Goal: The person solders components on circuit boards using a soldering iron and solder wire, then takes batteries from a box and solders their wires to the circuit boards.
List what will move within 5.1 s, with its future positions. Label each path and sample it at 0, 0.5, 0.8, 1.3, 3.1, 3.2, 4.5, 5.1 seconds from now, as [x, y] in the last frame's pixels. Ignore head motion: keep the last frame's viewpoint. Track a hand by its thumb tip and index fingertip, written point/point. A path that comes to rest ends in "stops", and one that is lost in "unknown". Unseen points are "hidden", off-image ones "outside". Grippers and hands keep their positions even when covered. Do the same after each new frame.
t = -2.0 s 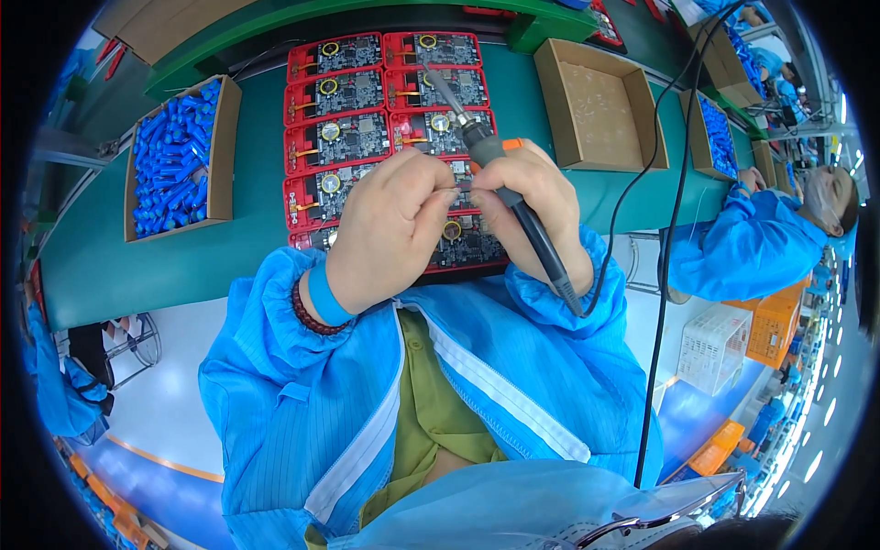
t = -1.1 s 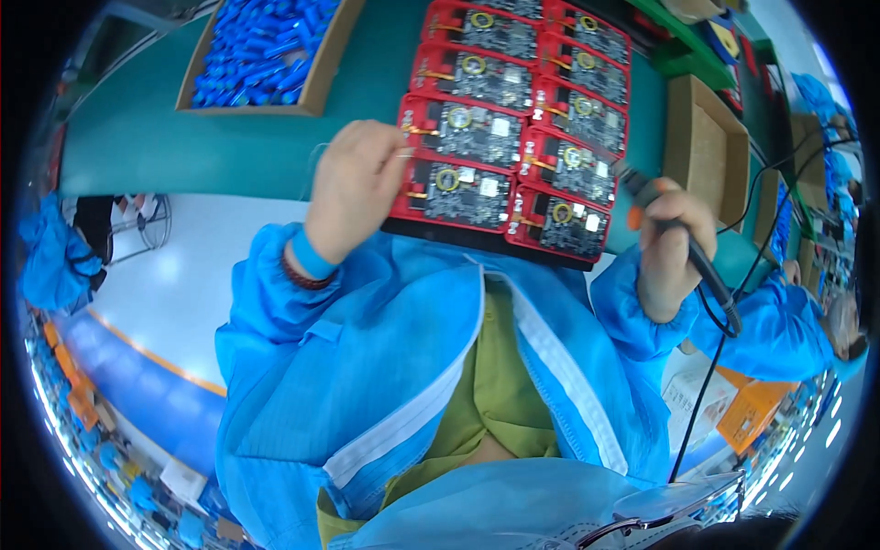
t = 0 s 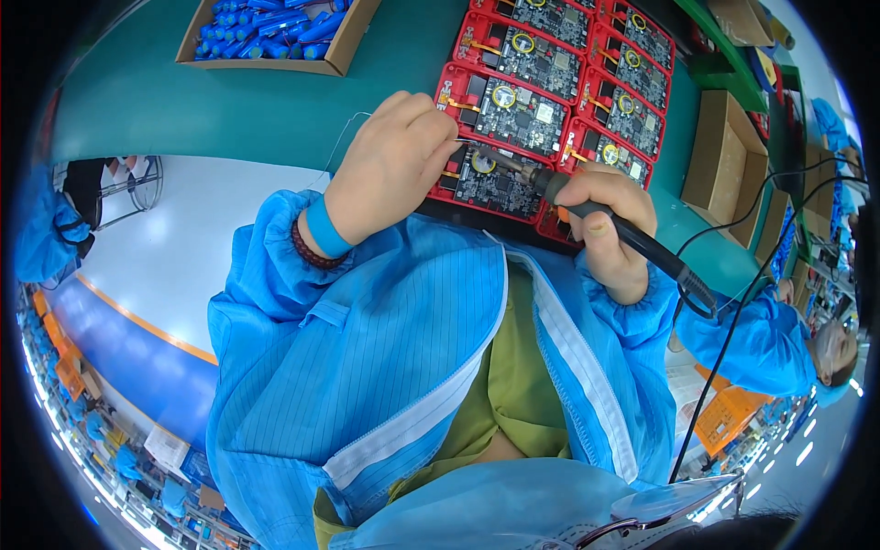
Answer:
soldering iron: [594, 213] [593, 201] [593, 201] [590, 207] [692, 193] [680, 189] [619, 186] [742, 219]
solder wire: [346, 125] [345, 124] [346, 124] [344, 127] hidden hidden [575, 152] [477, 97]
blue battery: hidden hidden hidden hidden [417, 60] [444, 77] hidden hidden
left hand: [450, 143]/[446, 136] [448, 148]/[445, 141] [446, 151]/[445, 144] [443, 151]/[443, 146] [377, 21]/[395, 21] [414, 39]/[433, 46] [567, 143]/[564, 130] [514, 68]/[505, 69]
right hand: [578, 222]/[565, 197] [582, 204]/[566, 184] [579, 204]/[563, 184] [572, 212]/[558, 189] [667, 199]/[672, 169] [648, 191]/[661, 160] [590, 165]/[614, 149] [728, 188]/[743, 190]

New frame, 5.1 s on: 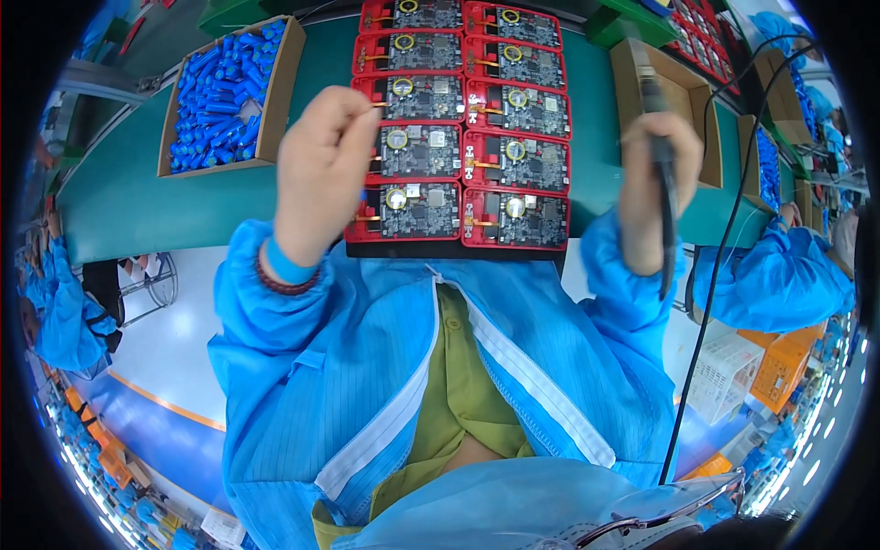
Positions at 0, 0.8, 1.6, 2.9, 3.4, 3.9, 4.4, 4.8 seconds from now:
soldering iron: [660, 151] [538, 144] [477, 140] [483, 124] [478, 133] [656, 105] [700, 121] [696, 120]
solder wire: [362, 151] [288, 145] [291, 152] [291, 148] [289, 148] [287, 148] hidden hidden
left hand: [373, 118]/[369, 121] [368, 128]/[361, 127] [370, 135]/[361, 135] [368, 137]/[365, 134] unknown
right hand: [633, 127]/[644, 121] [523, 151]/[511, 142] [452, 142]/[448, 143] [459, 124]/[453, 126] [454, 134]/[450, 137] [671, 106]/[647, 84] [691, 114]/[695, 102] [681, 111]/[684, 100]

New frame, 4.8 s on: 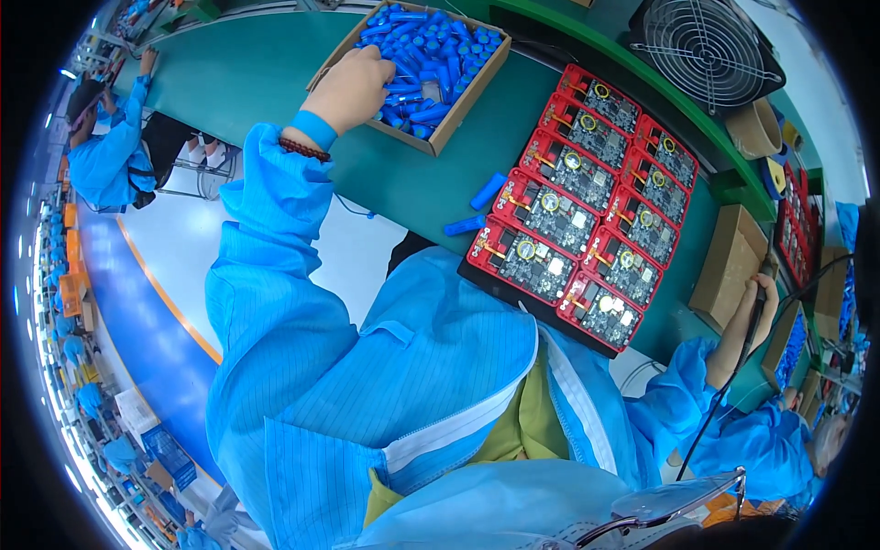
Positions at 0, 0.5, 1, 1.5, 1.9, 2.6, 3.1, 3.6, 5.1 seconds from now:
soldering iron: [760, 296] [754, 306] [743, 320] [669, 270] [671, 287] [652, 280] [671, 283] [684, 302] [643, 188]
solder wire: hidden hidden hidden hidden hidden [639, 258] [649, 263] hidden [486, 110]
blue battery: hidden hidden [464, 119] [593, 276] [575, 287] hidden hidden hidden hidden
left hand: [380, 87]/[388, 80] [397, 80]/[411, 73] [464, 93]/[472, 95] [622, 250]/[617, 255] [632, 264]/[623, 276] [632, 255]/[633, 251] [639, 267]/[638, 262] [639, 265]/[635, 265] [552, 141]/[550, 140]
right hand: [753, 284]/[759, 276] [748, 294]/[754, 283] [732, 310]/[741, 302] [638, 262]/[664, 243] [645, 280]/[665, 268] [638, 272]/[653, 257] [652, 265]/[675, 261] [668, 281]/[685, 279] [638, 172]/[621, 171]

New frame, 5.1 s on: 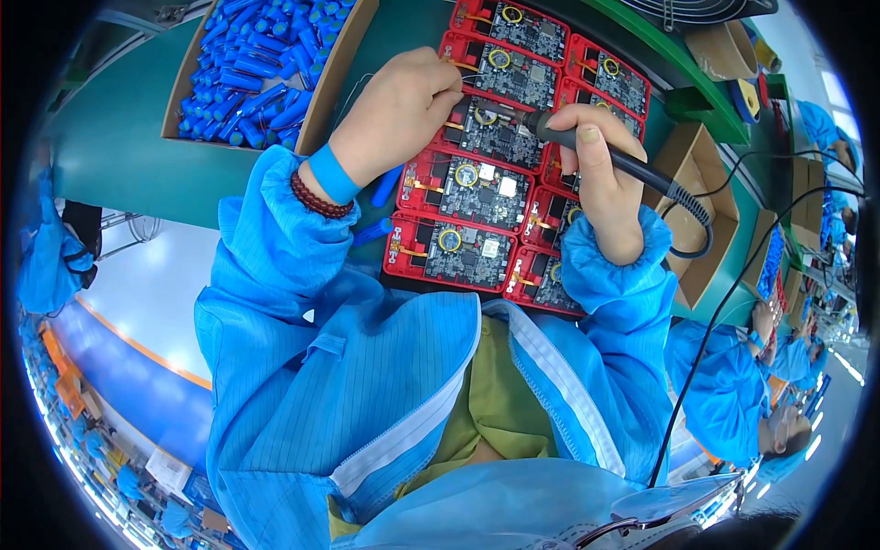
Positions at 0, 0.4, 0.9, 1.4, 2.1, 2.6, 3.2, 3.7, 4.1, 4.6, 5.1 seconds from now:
soldering iron: [584, 142] [597, 145] [586, 141] [582, 142] [737, 255] [733, 240] [728, 245] [725, 255] [672, 264] [629, 247] [631, 267]
solder wire: [362, 78] [361, 80] [363, 76] [363, 76] [360, 76] hidden hidden outside [535, 191] [558, 205] [577, 216]
blue battery: hidden hidden hidden hidden hidden hidden hidden hidden [472, 275] [500, 279] [528, 284]
left hand: [456, 94]/[452, 91] [455, 92]/[452, 90] [455, 93]/[454, 90] [455, 92]/[454, 89] [454, 91]/[451, 90] [445, 88]/[448, 78] [301, 76]/[305, 64] [244, 28]/[253, 24] [539, 229]/[535, 207] [570, 243]/[577, 229] [573, 249]/[573, 249]
right hand: [576, 123]/[551, 121] [589, 128]/[565, 121] [579, 124]/[557, 118] [572, 126]/[553, 120] [739, 255]/[738, 234] [723, 231]/[736, 220] [720, 235]/[730, 220] [717, 246]/[727, 232] [633, 256]/[659, 234] [585, 248]/[611, 224] [585, 255]/[620, 255]

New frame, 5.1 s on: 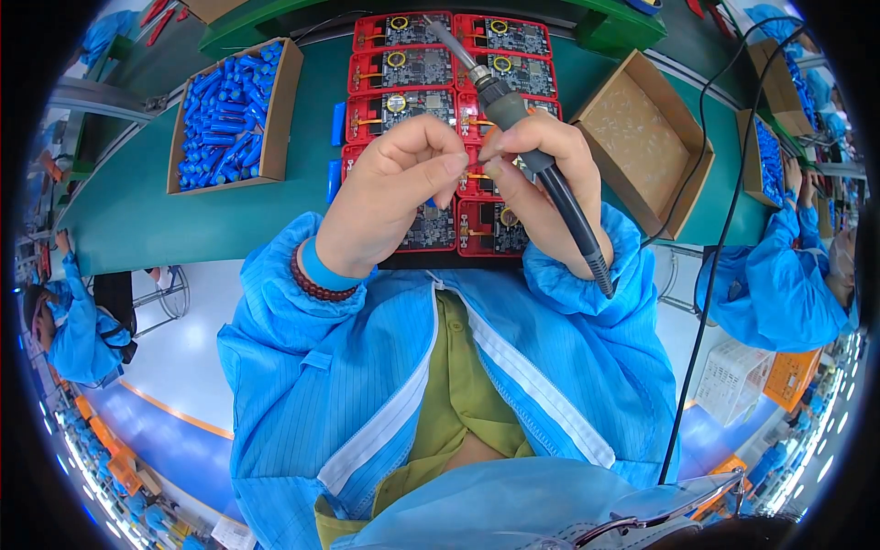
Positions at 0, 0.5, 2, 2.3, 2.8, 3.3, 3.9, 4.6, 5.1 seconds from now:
soldering iron: [533, 157] [564, 153] [537, 47] [483, 34] [472, 38] [477, 37] [472, 39] [478, 35] [534, 44]
solder wire: [469, 137] [495, 144] [297, 88] stops
empty cardboard box: [642, 144] [642, 144] [666, 132] [656, 132] stops
left hand: [457, 157]/[464, 160] [472, 166]/[468, 166] [377, 50]/[373, 51] [375, 59]/[370, 59] stops
right hand: [491, 168]/[499, 141] [513, 159]/[526, 134] [510, 36]/[496, 35] [444, 29]/[439, 37] [432, 36]/[431, 40] [439, 33]/[437, 37] [435, 35]/[434, 38] [441, 33]/[436, 34] [528, 37]/[505, 24]

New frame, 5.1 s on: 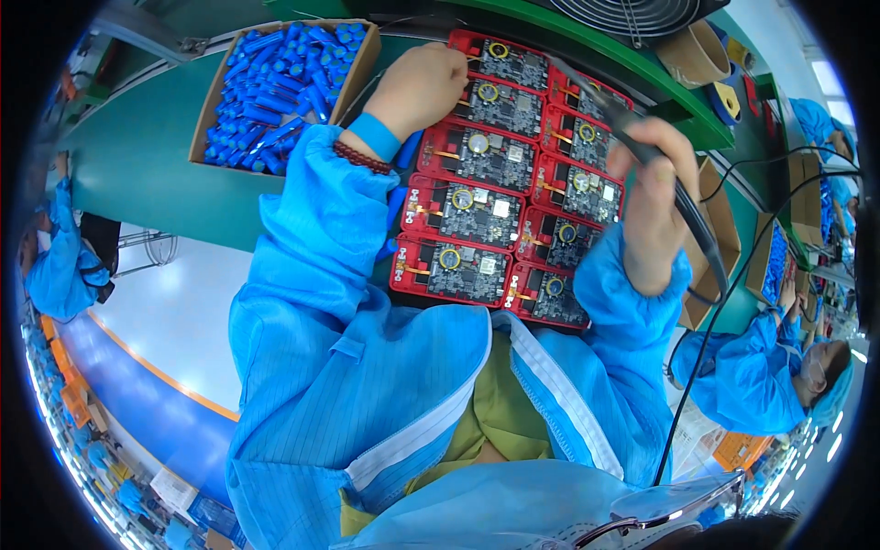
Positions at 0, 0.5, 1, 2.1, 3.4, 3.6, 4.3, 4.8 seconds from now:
soldering iron: [653, 162] [703, 248] [702, 274] [588, 217] [622, 249] [630, 263] [738, 236] [623, 77]
solder wire: [367, 85] [360, 85] hidden hidden [580, 231] [587, 237] [487, 25] [479, 18]
left hand: [461, 75]/[456, 74] [457, 70]/[453, 72] [294, 64]/[302, 50] [518, 207]/[535, 187] [577, 225]/[576, 222] [580, 233]/[587, 228] [476, 30]/[476, 30] [471, 33]/[469, 35]
right hand: [653, 156]/[633, 125] [728, 294]/[703, 230] [720, 302]/[699, 242] [549, 218]/[563, 185] [594, 234]/[618, 226] [602, 247]/[623, 246] [735, 227]/[736, 207] [587, 44]/[568, 55]

